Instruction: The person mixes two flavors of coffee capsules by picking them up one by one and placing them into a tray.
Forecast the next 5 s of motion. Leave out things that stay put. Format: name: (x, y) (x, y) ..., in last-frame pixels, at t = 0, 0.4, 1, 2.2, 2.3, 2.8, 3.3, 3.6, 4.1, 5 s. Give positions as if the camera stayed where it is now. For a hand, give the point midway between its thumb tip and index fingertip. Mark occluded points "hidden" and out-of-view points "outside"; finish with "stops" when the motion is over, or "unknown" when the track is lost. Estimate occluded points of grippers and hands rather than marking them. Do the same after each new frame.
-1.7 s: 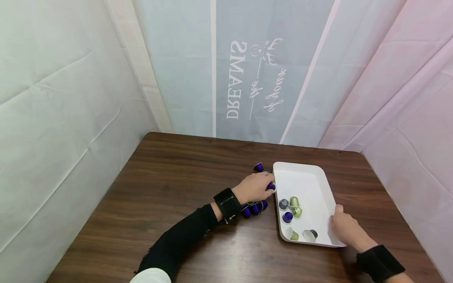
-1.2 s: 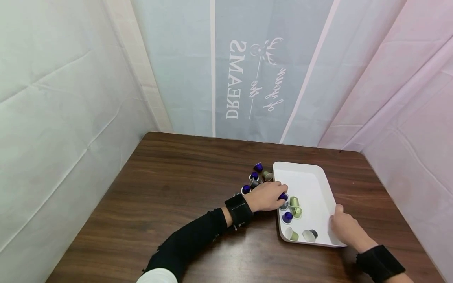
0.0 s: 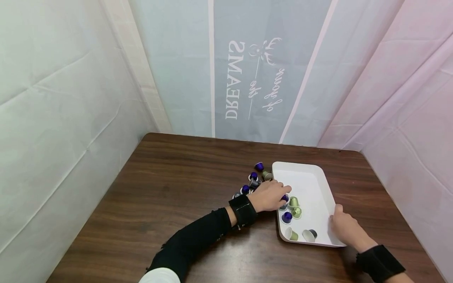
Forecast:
purple coffee capsule: (285, 199) (282, 194) (280, 190) stops
grey coffee capsule: (238, 198) (238, 198) (238, 198) (235, 188) (235, 186) (253, 182) (280, 196) (288, 203) (294, 210) (289, 204)
left hand: (292, 199) (286, 196) (252, 186) (241, 190) (241, 188) (259, 186) (286, 200) (294, 207) (299, 213) (296, 206)

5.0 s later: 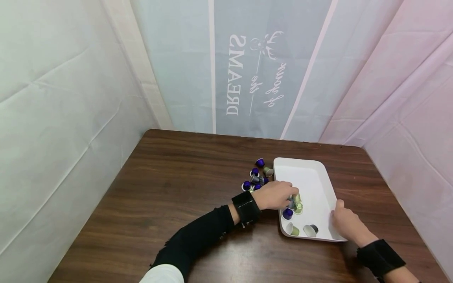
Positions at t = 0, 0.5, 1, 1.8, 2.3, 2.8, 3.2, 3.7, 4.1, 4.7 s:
purple coffee capsule: (246, 186) (246, 186) (246, 186) (246, 185) (248, 184) (255, 184) (271, 184) (284, 190) (294, 198) (298, 203)
left hand: (297, 202) (272, 184) (252, 186) (253, 189) (253, 188) (262, 187) (278, 188) (291, 193) (299, 201) (305, 202)

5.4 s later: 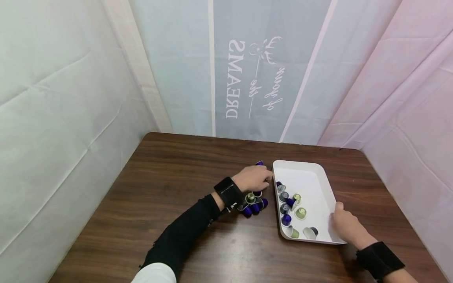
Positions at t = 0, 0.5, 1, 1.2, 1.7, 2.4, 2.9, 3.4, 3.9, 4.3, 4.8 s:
purple coffee capsule: (254, 175) (254, 175) (255, 177) (254, 176) (247, 178) (266, 174) (279, 178) (288, 183) (293, 193) stops
left hand: (272, 185) (255, 178) (259, 179) (258, 179) (251, 180) (272, 175) (285, 180) (291, 185) (291, 181) (268, 172) (260, 181)

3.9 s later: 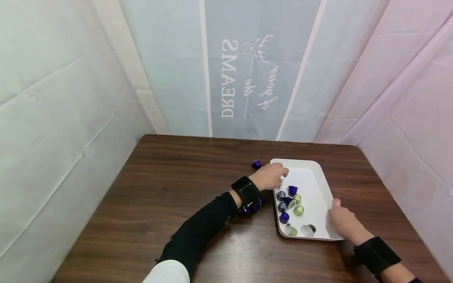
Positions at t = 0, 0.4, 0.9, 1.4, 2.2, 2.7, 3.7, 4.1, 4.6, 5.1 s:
grey coffee capsule: (251, 182) (251, 182) (251, 182) (252, 182) (251, 184) (251, 182) (270, 181) (284, 184) (296, 195) (297, 186)
left hand: (287, 179) (264, 171) (256, 180) (256, 186) (255, 187) (256, 186) (278, 184) (291, 187) (303, 199) (296, 184)

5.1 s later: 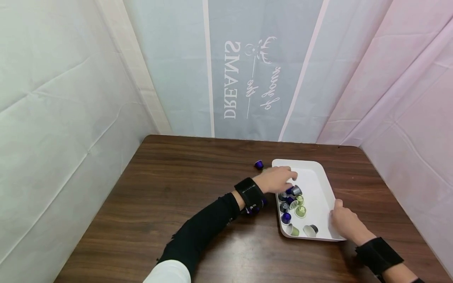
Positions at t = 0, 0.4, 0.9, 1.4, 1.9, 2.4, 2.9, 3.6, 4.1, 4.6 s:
purple coffee capsule: (259, 165) (259, 165) (260, 167) (255, 169) (247, 168) (248, 168) (268, 179) (301, 204) (307, 217) (308, 219)
left hand: (298, 184) (265, 165) (264, 167) (259, 172) (250, 173) (254, 170) (274, 181) (309, 208) (318, 216) (288, 201)

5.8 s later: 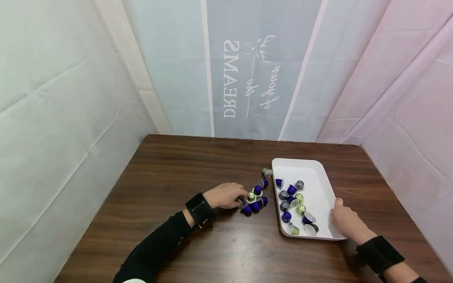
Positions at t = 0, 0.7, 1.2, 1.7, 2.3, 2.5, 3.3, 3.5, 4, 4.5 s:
grey coffee capsule: (240, 201) (241, 190) (254, 185) (270, 176) (286, 171) (288, 173) (309, 172) stops
left hand: (245, 206) (248, 194) (261, 188) (279, 179) (293, 175) (296, 175) (271, 171) (272, 172) (274, 176) (266, 172)

